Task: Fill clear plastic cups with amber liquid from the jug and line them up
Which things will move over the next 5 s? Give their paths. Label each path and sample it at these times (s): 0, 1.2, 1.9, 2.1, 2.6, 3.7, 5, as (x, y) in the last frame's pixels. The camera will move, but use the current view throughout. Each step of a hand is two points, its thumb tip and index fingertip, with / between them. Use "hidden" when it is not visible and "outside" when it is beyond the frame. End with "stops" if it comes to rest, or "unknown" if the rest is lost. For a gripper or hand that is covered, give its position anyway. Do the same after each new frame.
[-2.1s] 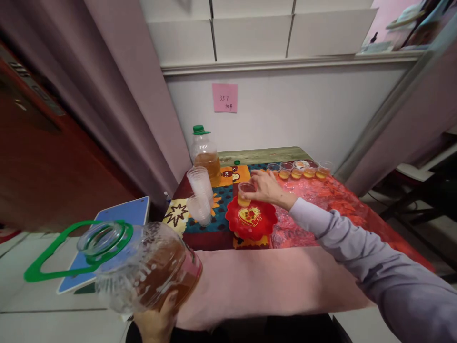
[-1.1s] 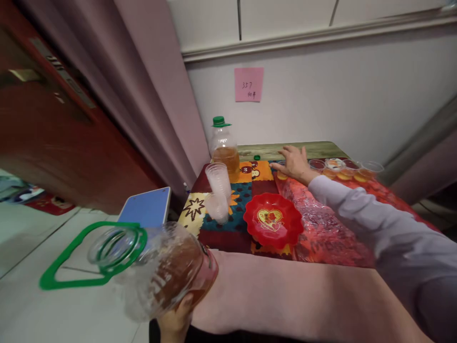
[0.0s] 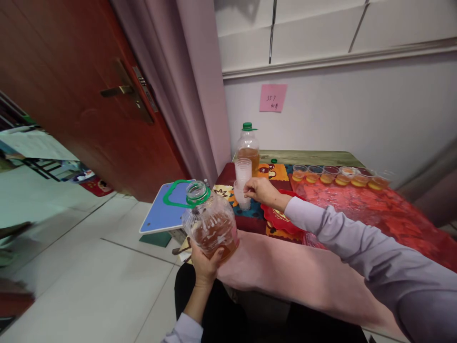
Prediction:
open plastic jug with green handle: (211, 227) (207, 225) (243, 207) (252, 207) (252, 213) (238, 226) (236, 225)
clear plastic cup: (241, 191) (282, 205) stops
left hand: (222, 245)/(206, 230) (223, 240)/(200, 224) (252, 228)/(227, 201) (257, 229)/(235, 198) (256, 233)/(239, 200) (201, 228)/(214, 220) (203, 225)/(208, 220)
right hand: (245, 194)/(244, 194) (284, 207)/(281, 204) (254, 234)/(248, 209) (258, 231)/(250, 209) (257, 239)/(250, 205) (256, 235)/(250, 214) (273, 216)/(265, 194)

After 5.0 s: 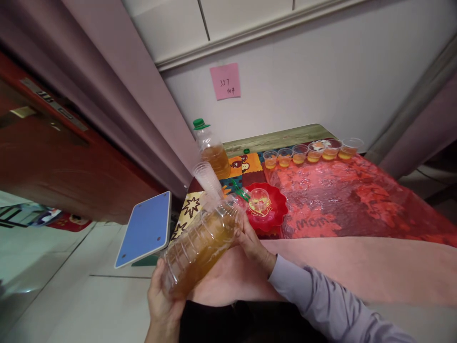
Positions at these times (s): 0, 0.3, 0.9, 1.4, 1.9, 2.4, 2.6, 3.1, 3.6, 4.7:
left hand: (167, 257)/(173, 247) (169, 250)/(177, 242) (170, 245)/(178, 235) (170, 243)/(180, 234) stops

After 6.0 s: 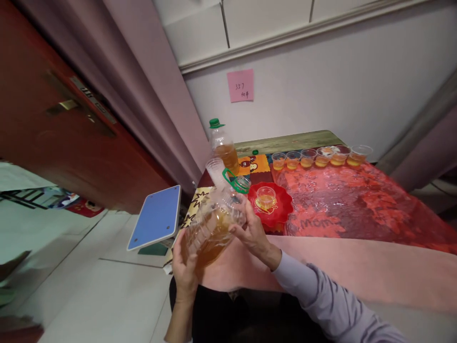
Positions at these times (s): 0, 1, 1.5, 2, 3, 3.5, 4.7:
open plastic jug with green handle: (214, 227) (202, 227) (199, 229) (197, 231) (204, 227) stops
clear plastic cup: (266, 198) (264, 198) (308, 167) (369, 165) (369, 169) stops
left hand: (197, 246)/(183, 230) (206, 258)/(179, 240) (204, 255)/(176, 238) (203, 255)/(175, 238) (206, 260)/(177, 239) stops
right hand: (228, 226)/(236, 192) (261, 203)/(264, 188) (305, 165)/(316, 161) (362, 160)/(378, 158) (236, 195)/(230, 192) (224, 199)/(220, 200) (269, 200)/(267, 199)

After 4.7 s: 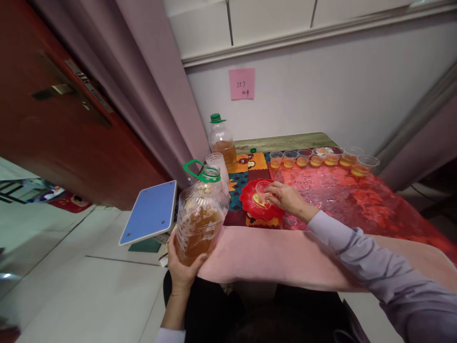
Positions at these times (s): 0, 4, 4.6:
open plastic jug with green handle: (199, 220) (214, 219) (214, 219)
left hand: (204, 250)/(175, 230) (173, 218)/(183, 218) (172, 218)/(183, 218)
right hand: (267, 195)/(264, 194) (253, 194)/(239, 188) (254, 193)/(240, 188)

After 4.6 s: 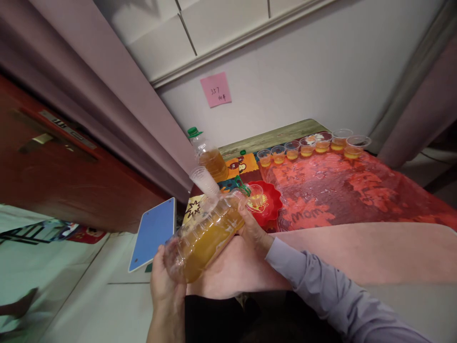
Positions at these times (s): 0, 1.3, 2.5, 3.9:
open plastic jug with green handle: (205, 237) (206, 238) (207, 237) (192, 243)
left hand: (164, 244)/(175, 241) (164, 245)/(176, 243) (175, 249)/(183, 240) (190, 275)/(171, 261)
right hand: (239, 204)/(228, 200) (238, 204)/(228, 199) (232, 216)/(231, 197) (254, 201)/(254, 182)

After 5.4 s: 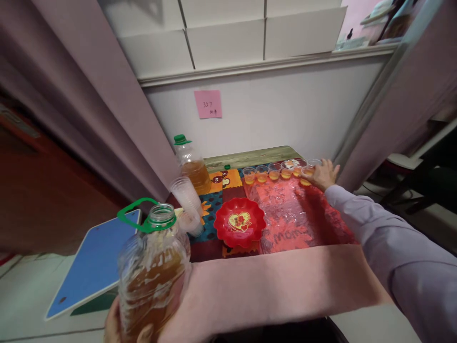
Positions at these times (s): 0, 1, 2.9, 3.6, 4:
open plastic jug with green handle: (154, 278) (164, 270) (166, 273) (165, 276) (164, 278)
clear plastic cup: hidden hidden hidden (230, 199) (238, 217)
left hand: (147, 314)/(120, 300) (152, 324)/(126, 295) stops
right hand: (301, 173)/(312, 170) (191, 231)/(186, 225) unknown

